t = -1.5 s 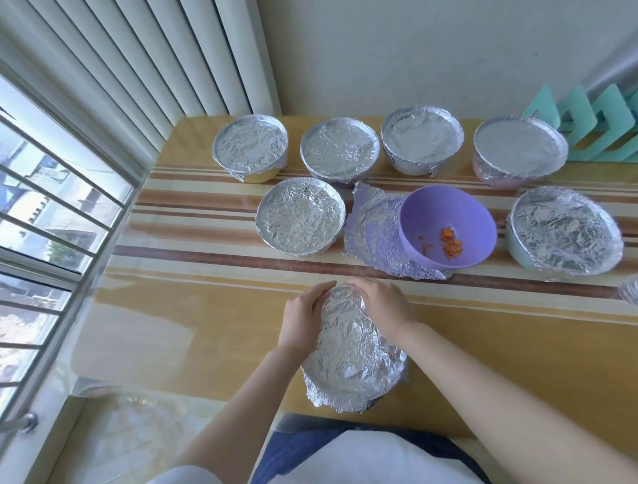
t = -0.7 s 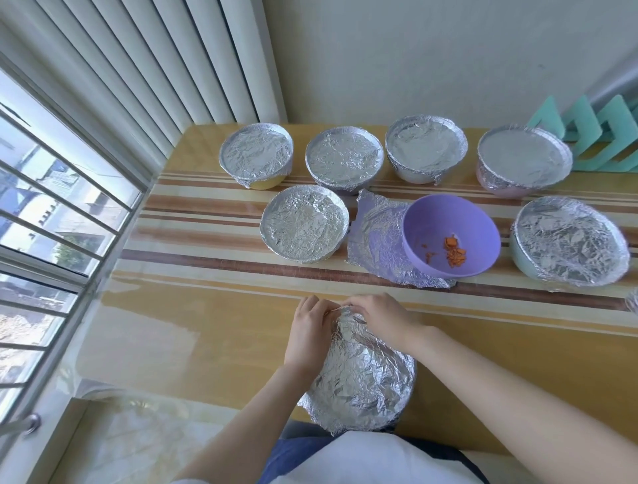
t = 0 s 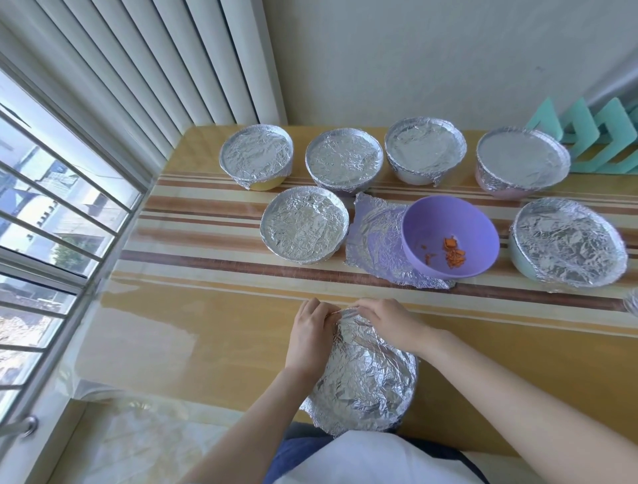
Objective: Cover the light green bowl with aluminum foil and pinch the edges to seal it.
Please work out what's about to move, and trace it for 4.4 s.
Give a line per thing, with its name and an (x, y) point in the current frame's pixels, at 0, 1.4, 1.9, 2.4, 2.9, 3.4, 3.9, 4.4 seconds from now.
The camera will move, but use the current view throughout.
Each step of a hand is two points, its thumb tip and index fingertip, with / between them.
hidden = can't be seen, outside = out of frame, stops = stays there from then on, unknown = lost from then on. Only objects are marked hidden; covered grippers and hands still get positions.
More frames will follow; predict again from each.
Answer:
right hand: (357, 308)/(351, 313) (376, 314)/(359, 314) (369, 312)/(356, 301) (357, 309)/(358, 319) (367, 301)/(356, 297) (359, 303)/(348, 304) (362, 296)/(352, 294) (348, 300)/(355, 311)

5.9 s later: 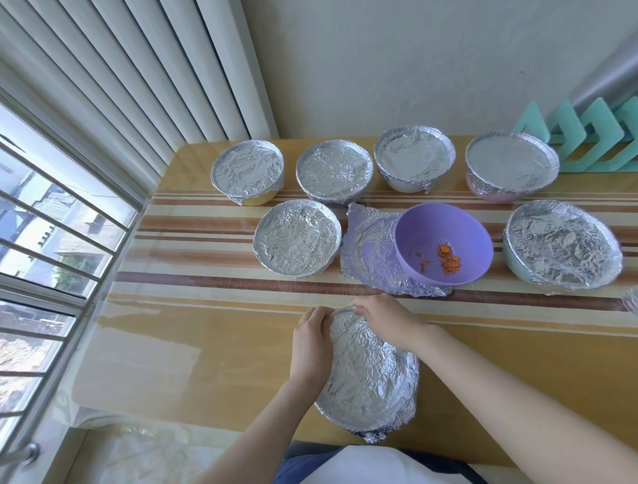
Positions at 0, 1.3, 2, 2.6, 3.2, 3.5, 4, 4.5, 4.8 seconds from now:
foil-covered bowl: (365, 371) (370, 373) (369, 375) (372, 378) (376, 372) (375, 375) (380, 380) (383, 381) (377, 375)
left hand: (324, 316)/(336, 321) (325, 320)/(330, 318) (326, 324)/(344, 317) (328, 332)/(346, 321) (330, 321)/(338, 325) (335, 318)/(349, 318) (345, 318)/(356, 311) (355, 315)/(363, 312) (342, 315)/(352, 317)
right hand: (361, 309)/(364, 324) (355, 308)/(344, 306) (368, 314)/(357, 319) (361, 313)/(350, 318) (369, 305)/(358, 302) (373, 312)/(367, 318) (361, 309)/(373, 327) (361, 305)/(353, 312) (373, 309)/(363, 312)

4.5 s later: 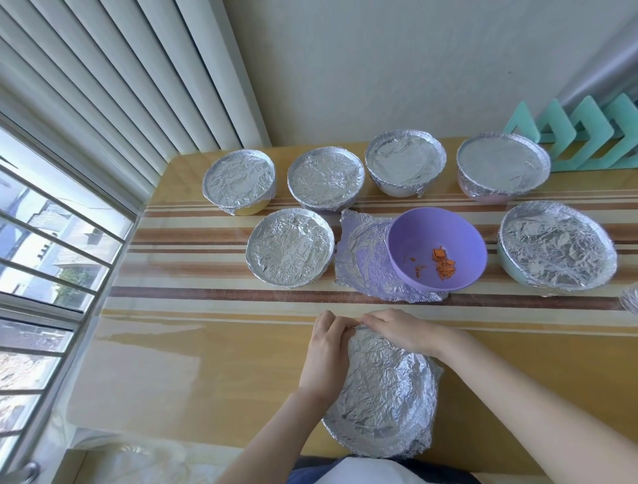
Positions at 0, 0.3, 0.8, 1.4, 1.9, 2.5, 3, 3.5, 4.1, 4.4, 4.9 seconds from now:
left hand: (349, 325)/(358, 321) (337, 325)/(347, 326) (330, 330)/(344, 329) (322, 342)/(330, 333) (332, 332)/(352, 325) (337, 328)/(350, 329) (341, 329)/(345, 332) (341, 329)/(346, 333) (343, 329)/(353, 332) (340, 331)/(353, 335) (334, 338)/(347, 331)
right hand: (355, 314)/(348, 321) (368, 318)/(359, 320) (380, 320)/(365, 316) (380, 315)/(366, 306) (375, 316)/(368, 327) (383, 320)/(358, 312) (371, 320)/(354, 317) (369, 322)/(349, 323) (374, 320)/(361, 311) (384, 325)/(362, 319) (374, 323)/(361, 311)

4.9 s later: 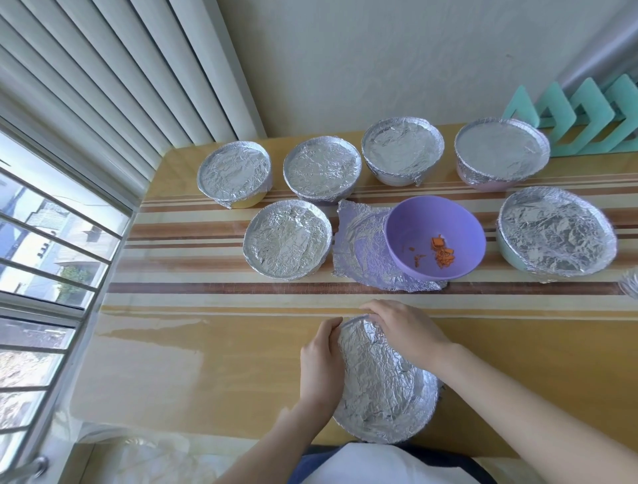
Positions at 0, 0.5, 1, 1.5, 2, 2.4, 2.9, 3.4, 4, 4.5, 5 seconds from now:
foil-covered bowl: (383, 379) (384, 379) (388, 384) (397, 387) (393, 388) (379, 381) (381, 381) (381, 382) (383, 385) (384, 386) (388, 391)
left hand: (333, 329)/(346, 321) (336, 331)/(348, 332) (344, 326)/(354, 327) (355, 329)/(363, 326) (349, 333)/(354, 336) (326, 337)/(332, 343) (349, 321)/(357, 319) (346, 321)/(354, 323) (346, 324)/(351, 322) (349, 327)/(352, 329) (357, 328)/(361, 330)
right hand: (373, 313)/(360, 302) (378, 315)/(371, 315) (376, 318)/(358, 314) (375, 317)/(365, 324) (384, 320)/(371, 316) (390, 314)/(374, 311) (386, 326)/(374, 304) (381, 315)/(368, 305) (382, 319)/(362, 312) (387, 326)/(358, 320) (372, 324)/(360, 334)

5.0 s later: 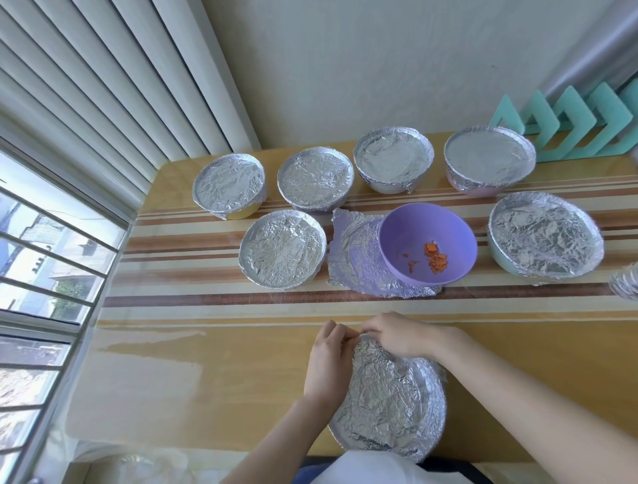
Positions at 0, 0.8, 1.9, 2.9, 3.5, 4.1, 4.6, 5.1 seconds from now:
foil-covered bowl: (386, 398) (386, 397) (378, 384) (378, 387) (379, 389) (384, 390) stops
left hand: (354, 336)/(357, 337) (352, 337)/(355, 338) (334, 328)/(346, 328) (340, 332)/(355, 326) (339, 333)/(342, 336) (338, 336)/(345, 337) (354, 327)/(362, 326) (350, 331)/(355, 331)
right hand: (368, 332)/(357, 342) (371, 330)/(360, 333) (369, 317)/(357, 310) (371, 324)/(357, 316) (380, 326)/(363, 328) (370, 323)/(358, 317) (396, 332)/(374, 324) (379, 324)/(359, 320)

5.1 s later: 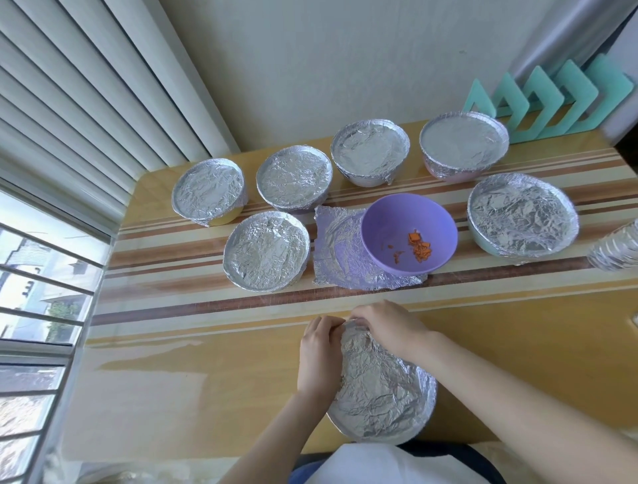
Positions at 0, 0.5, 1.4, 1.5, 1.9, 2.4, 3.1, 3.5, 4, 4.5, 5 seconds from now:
foil-covered bowl: (380, 381) (377, 380) (377, 378) (376, 379) (382, 383) (383, 384) (384, 381) (387, 385) (391, 387) stops
left hand: (339, 327)/(344, 327) (331, 333)/(340, 329) (327, 330)/(334, 328) (327, 330)/(334, 326) (341, 326)/(350, 323) (339, 328)/(343, 328) (331, 335)/(338, 324) (344, 328)/(354, 323) (352, 328)/(359, 323) (356, 324)/(368, 317) (351, 331)/(356, 328)
right hand: (368, 318)/(348, 315) (365, 316)/(357, 309) (366, 313)/(357, 306) (364, 313)/(356, 306) (362, 317)/(357, 317) (369, 320)/(359, 324) (377, 317)/(369, 312) (376, 316)/(369, 320) (379, 320)/(366, 318) stops

